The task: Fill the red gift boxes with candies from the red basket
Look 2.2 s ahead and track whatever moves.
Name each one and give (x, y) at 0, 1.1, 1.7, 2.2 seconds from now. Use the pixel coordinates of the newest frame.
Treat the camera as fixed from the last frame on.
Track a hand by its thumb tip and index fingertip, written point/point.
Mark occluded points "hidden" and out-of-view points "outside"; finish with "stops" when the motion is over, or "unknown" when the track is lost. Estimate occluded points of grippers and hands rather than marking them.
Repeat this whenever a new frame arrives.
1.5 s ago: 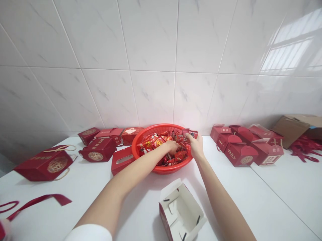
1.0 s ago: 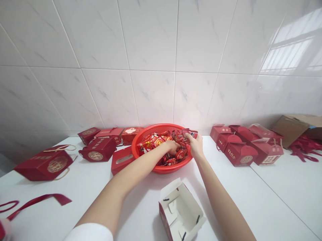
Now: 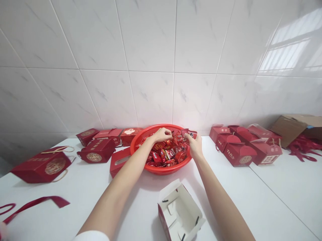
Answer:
left hand: (171, 138)/(170, 140) (172, 142)/(177, 144) (176, 135)/(175, 128) (179, 135)/(178, 129)

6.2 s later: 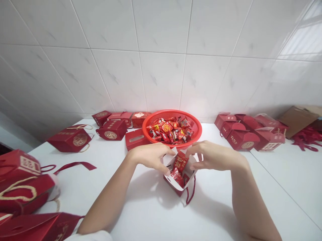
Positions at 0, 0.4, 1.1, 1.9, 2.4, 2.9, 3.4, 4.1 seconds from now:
red gift box with round gold emblem and ribbon handles: (180, 173) (182, 174) (181, 176) (184, 175) (181, 174) (180, 175) (181, 177) (187, 177)
left hand: (170, 175)/(168, 167) (179, 174)/(183, 157) (177, 165)/(178, 173) (186, 181)/(186, 173) (177, 172)/(177, 162) (178, 173)/(187, 167) (180, 178)/(181, 167) unknown
right hand: (193, 166)/(189, 164) (193, 170)/(188, 154) (188, 165)/(191, 171) (198, 179)/(190, 166) (193, 166)/(188, 157) (193, 178)/(190, 173) (197, 181)/(197, 180) (190, 159)/(190, 161)

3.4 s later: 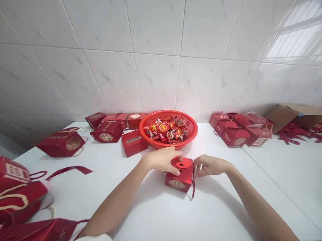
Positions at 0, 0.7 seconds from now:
red gift box with round gold emblem and ribbon handles: (180, 175) (186, 174)
right hand: (195, 177)/(195, 176) (188, 156)/(189, 158)

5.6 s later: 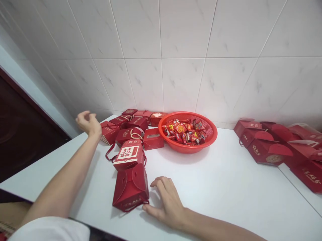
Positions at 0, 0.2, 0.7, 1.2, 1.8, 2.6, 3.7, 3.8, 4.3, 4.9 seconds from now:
dark red gift box with rounded flaps and cord handles: (131, 188) (132, 186) (159, 162) (170, 159) (167, 173) (174, 175) (179, 166) stops
left hand: (95, 112)/(94, 109) (119, 112)/(120, 113) (156, 157)/(161, 157) (155, 177)/(171, 168) (162, 177)/(166, 151) (168, 185)/(171, 154) (183, 146)/(181, 138) (184, 145)/(181, 136) (184, 143)/(183, 138) (180, 140)/(184, 139)
right hand: (145, 204)/(151, 191) (139, 192)/(152, 185) (173, 152)/(177, 162) (182, 149)/(185, 158) (170, 168)/(170, 170) (190, 183)/(182, 155) (196, 132)/(195, 131) (194, 133)/(195, 131) (190, 140)/(192, 133) (191, 143)/(187, 131)

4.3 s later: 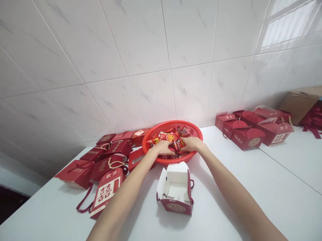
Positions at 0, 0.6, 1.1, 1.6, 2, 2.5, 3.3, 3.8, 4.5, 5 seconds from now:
handful of red wrapped candies: hidden hidden hidden (175, 138) (178, 135) (173, 139) (181, 131) (183, 131) (190, 127) (187, 133)
left hand: (175, 156)/(172, 150) (170, 154)/(174, 151) (170, 141)/(171, 138) (172, 141)/(171, 136) (169, 139)/(171, 135) (172, 137)/(172, 131) (174, 162)/(177, 154) (179, 160)/(178, 155) (173, 134)/(171, 135) (170, 127)/(168, 128)
right hand: (180, 151)/(180, 142) (182, 154)/(174, 142) (176, 142)/(180, 147) (174, 136)/(179, 143) (175, 134)/(179, 139) (172, 138)/(170, 135) (177, 132)/(182, 132) (178, 131)/(182, 131) (186, 126)/(188, 126) (183, 126)/(186, 128)

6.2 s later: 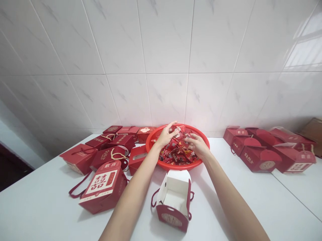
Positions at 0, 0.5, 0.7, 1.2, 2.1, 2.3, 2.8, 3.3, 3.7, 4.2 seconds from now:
left hand: (180, 131)/(179, 124) (181, 132)/(180, 128) (181, 132)/(182, 127) (181, 147)/(189, 143) (177, 136)/(181, 133) (174, 132)/(179, 130) (172, 145)/(178, 148) (170, 155)/(173, 152) (172, 148)/(176, 147) (172, 158)/(175, 154)
right hand: (184, 140)/(186, 136) (188, 138)/(191, 136) (185, 139)/(189, 136) (186, 136)/(188, 133) (190, 133)/(192, 132) (192, 131)/(192, 132) (192, 133)/(192, 133) stops

